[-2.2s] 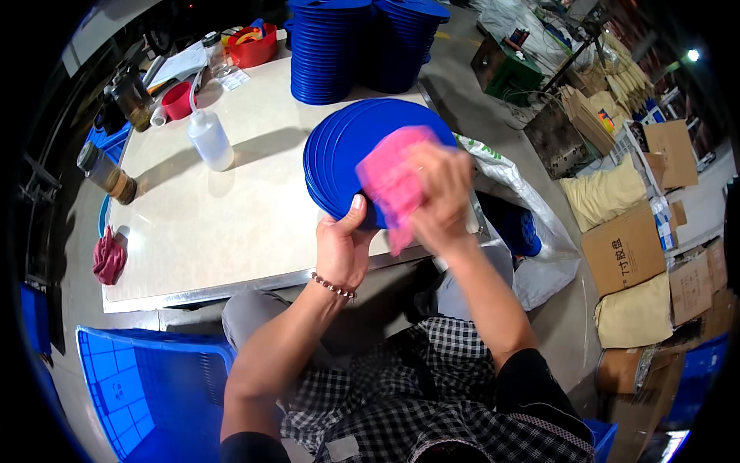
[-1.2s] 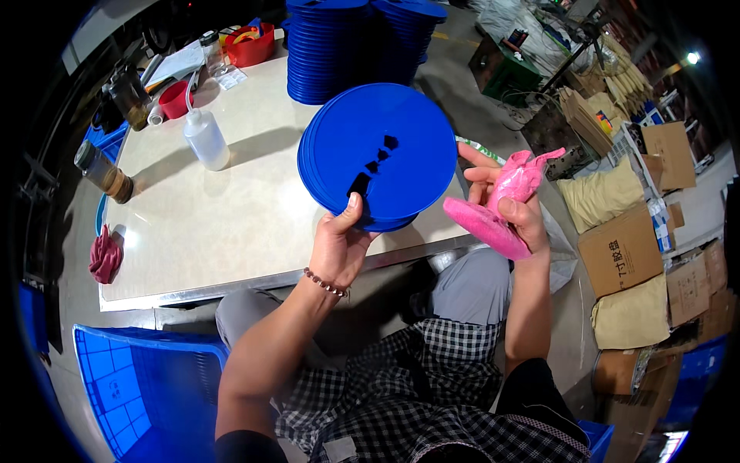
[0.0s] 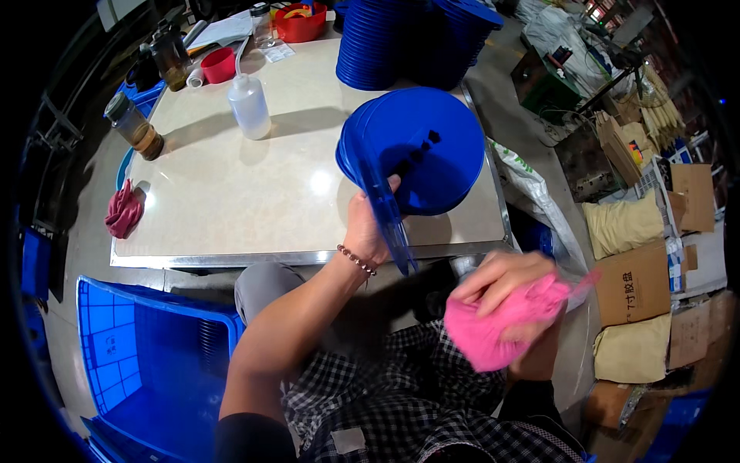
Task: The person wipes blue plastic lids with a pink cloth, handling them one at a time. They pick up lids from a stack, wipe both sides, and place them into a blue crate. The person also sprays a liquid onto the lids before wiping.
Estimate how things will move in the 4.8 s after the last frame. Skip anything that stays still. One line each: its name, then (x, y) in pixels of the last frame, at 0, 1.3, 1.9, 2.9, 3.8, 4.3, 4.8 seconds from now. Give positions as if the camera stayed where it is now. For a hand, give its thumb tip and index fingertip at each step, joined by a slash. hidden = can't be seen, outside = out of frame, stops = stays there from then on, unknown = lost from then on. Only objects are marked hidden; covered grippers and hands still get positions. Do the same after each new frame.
pink cloth pad: (503, 322) (467, 91) (444, 180) (552, 254) (349, 263) (417, 139) (456, 144)
small stack of blue lids: (405, 153) (400, 151) (385, 131) (389, 148) (384, 136) (374, 130) (384, 159)
blue plastic lid: (382, 208) (369, 264) (346, 254) (352, 259) (352, 265) (361, 285) (367, 271)
blue plastic lid: (421, 148) (451, 176) (438, 140) (433, 163) (355, 251) (344, 257) (353, 226)
blue plastic lid: hidden hidden hidden hidden (449, 170) (408, 197) (427, 189)
left hand: (398, 169)/(399, 167) (401, 187)/(406, 183) (391, 179)/(397, 171) (403, 202)/(399, 174) (402, 208)/(407, 201) stops
right hand: (518, 329)/(489, 305) (460, 93)/(480, 87) (449, 179)/(456, 170) (546, 271)/(530, 248) (350, 270)/(358, 239) (417, 132)/(438, 114) (460, 140)/(476, 122)

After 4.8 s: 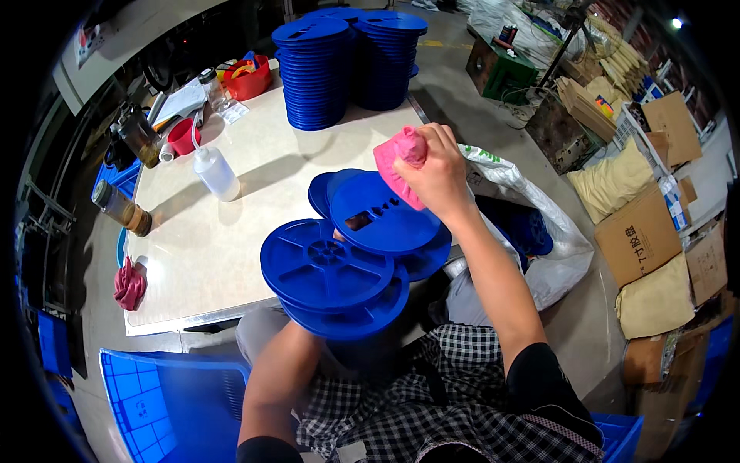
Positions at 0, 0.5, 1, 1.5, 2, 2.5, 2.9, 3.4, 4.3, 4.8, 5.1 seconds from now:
pink cloth pad: (400, 162) (402, 193) (423, 178) (385, 226) (479, 128) (514, 194) (515, 201) (458, 366) (338, 188) (448, 285) (456, 229)
small stack of blue lids: (338, 194) (351, 203) (354, 183) (326, 179) (345, 178) (338, 174) (345, 186) (342, 180) (330, 159) (308, 173) (331, 175)
blue plastic lid: (347, 299) (307, 300) (351, 307) (345, 318) (350, 319) (338, 316) (343, 311) hidden hidden hidden hidden
blue plastic lid: (325, 262) (301, 246) (337, 277) (320, 287) (327, 294) (314, 292) (320, 284) (311, 288) hidden hidden hidden
blue plastic lid: (384, 211) (392, 217) (402, 199) (372, 175) (402, 190) (395, 183) (398, 179) (333, 262) (329, 285) (294, 266) (309, 284)
blue plastic lid: hidden hidden hidden hidden hidden hidden hidden (393, 217) (406, 209) (367, 185) (371, 174)
left hand: (365, 237)/(369, 230) (359, 238)/(363, 241) (384, 233)/(386, 234) (380, 218)/(386, 219) (373, 223)/(379, 222) (361, 224)/(368, 223) (366, 228)/(374, 227) (366, 249)/(376, 235) (364, 215)/(380, 214) (321, 208)/(337, 212) (356, 231)/(361, 221)
right hand: (403, 156)/(412, 136) (399, 187)/(407, 176) (419, 175)/(428, 161) (380, 217)/(394, 209) (478, 116)/(482, 113) (514, 182)/(478, 169) (513, 192)/(467, 155) (469, 380)/(420, 367) (345, 193)/(349, 174) (428, 254)/(415, 252) (447, 186)/(426, 184)

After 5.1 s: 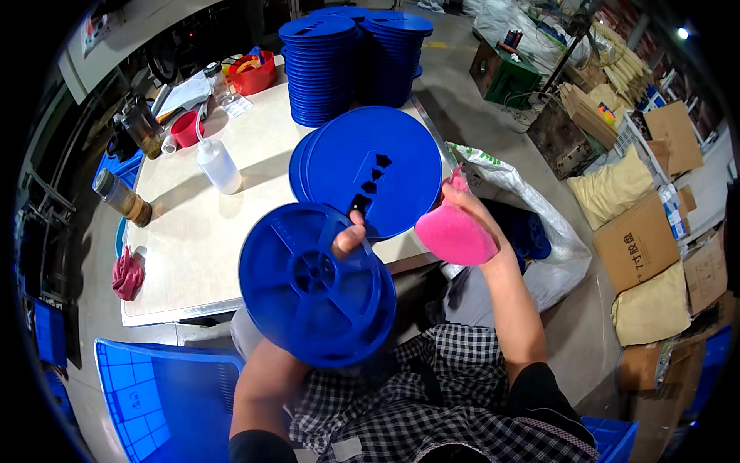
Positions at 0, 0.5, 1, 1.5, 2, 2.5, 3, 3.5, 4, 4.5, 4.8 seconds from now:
pink cloth pad: (456, 229) (363, 204) (420, 125) (397, 207) (500, 197) (474, 211) (542, 237) (368, 215) (432, 164) (494, 153) (495, 221)
small stack of blue lids: (335, 171) (354, 159) (343, 173) (337, 174) (344, 175) (336, 172) (344, 170) (355, 157) (326, 175) (335, 166) (331, 167)
blue plastic lid: (310, 278) (334, 290) (336, 297) (312, 273) (304, 270) (314, 279) (318, 280) hidden hidden hidden hidden
blue plastic lid: (375, 171) (396, 164) (399, 192) (383, 172) (380, 165) (375, 165) (531, 144) (339, 296) (304, 286) (297, 270) (295, 276)
blue plastic lid: hidden hidden hidden hidden hidden hidden (402, 186) (422, 183) (365, 169) (386, 163) (388, 167)
left hand: (358, 227)/(363, 218) (355, 225)/(366, 224) (366, 229)/(377, 225) (356, 220)/(371, 207) (347, 209)/(360, 206) (354, 215)/(364, 215) (355, 216)/(365, 217) (360, 215)/(368, 218) (352, 202)/(361, 205) (343, 201)/(353, 205) (337, 209)/(346, 213)
right hand: (448, 186)/(427, 184) (363, 203)/(367, 176) (404, 133)/(413, 122) (400, 215)/(401, 206) (488, 174)/(468, 150) (450, 203)/(447, 163) (548, 205)/(551, 202) (374, 200)/(387, 167) (424, 157)/(435, 149) (491, 129)/(499, 116) (483, 205)/(468, 176)

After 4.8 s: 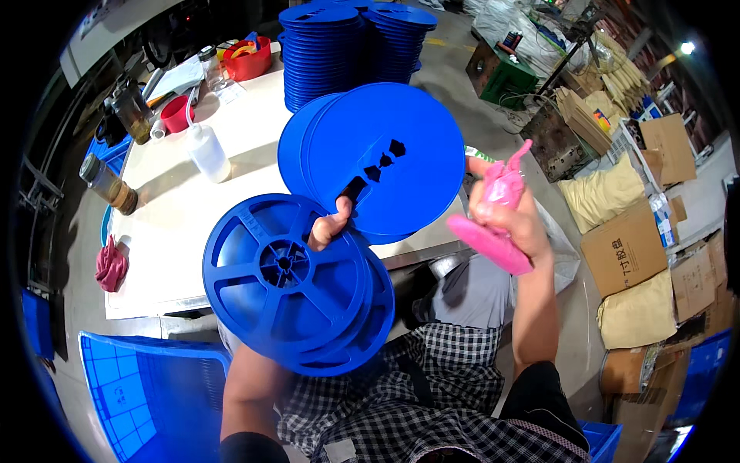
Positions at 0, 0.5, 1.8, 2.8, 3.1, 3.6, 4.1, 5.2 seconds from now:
pink cloth pad: (495, 220) (483, 225) (350, 326) (306, 192) (440, 189) (504, 153) (509, 227) (543, 283)
small stack of blue lids: (326, 156) (327, 149) (314, 135) (365, 127) (318, 146) (314, 141) (312, 141) (353, 151)
blue plastic lid: (386, 159) (390, 158) (286, 250) (321, 295) (269, 274) (268, 277) (264, 281) (317, 284)
blue plastic lid: hidden hidden (374, 150) (414, 174) (385, 174) (383, 162) (383, 166) (545, 198)
left hand: (332, 201)/(340, 206) (336, 199)/(344, 205) (362, 219)/(367, 227) (369, 236)/(357, 218) (328, 223)/(337, 210) (322, 209)/(337, 199) (319, 215)/(331, 205) (362, 219)/(370, 207)
right hand: (485, 203)/(469, 173) (464, 215)/(455, 178) (338, 311)/(332, 290) (320, 179)/(331, 154) (426, 188)/(436, 172) (502, 125)/(514, 111) (496, 219)/(487, 181) (546, 254)/(558, 236)

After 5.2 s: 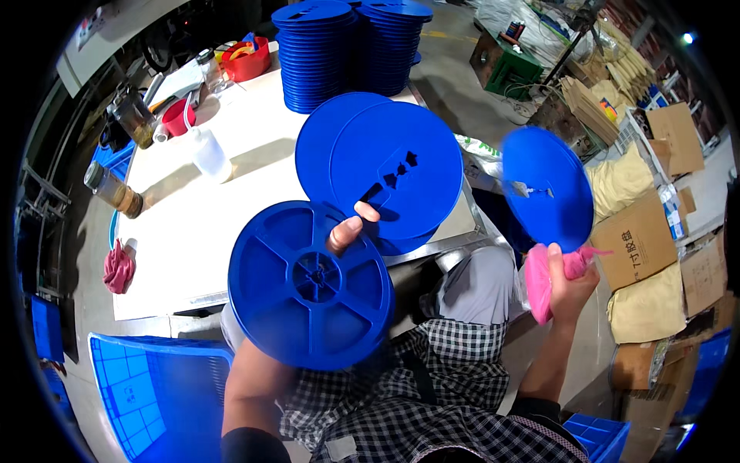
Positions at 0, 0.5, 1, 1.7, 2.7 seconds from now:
pink cloth pad: (547, 278) (400, 355) (483, 300) (495, 306) (471, 309)
small stack of blue lids: (343, 148) (332, 153) (364, 149) (350, 150) (344, 145)
blue plastic lid: (547, 190) (328, 266) (315, 293) stops
blue plastic lid: (395, 170) (376, 173) (435, 210) (458, 209) (418, 205)
left hand: (354, 216)/(364, 204) (358, 226)/(369, 212) (350, 224)/(363, 211) (363, 222)/(375, 207) (368, 238)/(383, 216)
right hand: (550, 248)/(562, 229) (385, 338)/(374, 308) (499, 267)/(483, 249) (511, 275)/(498, 262) (471, 272)/(465, 254)

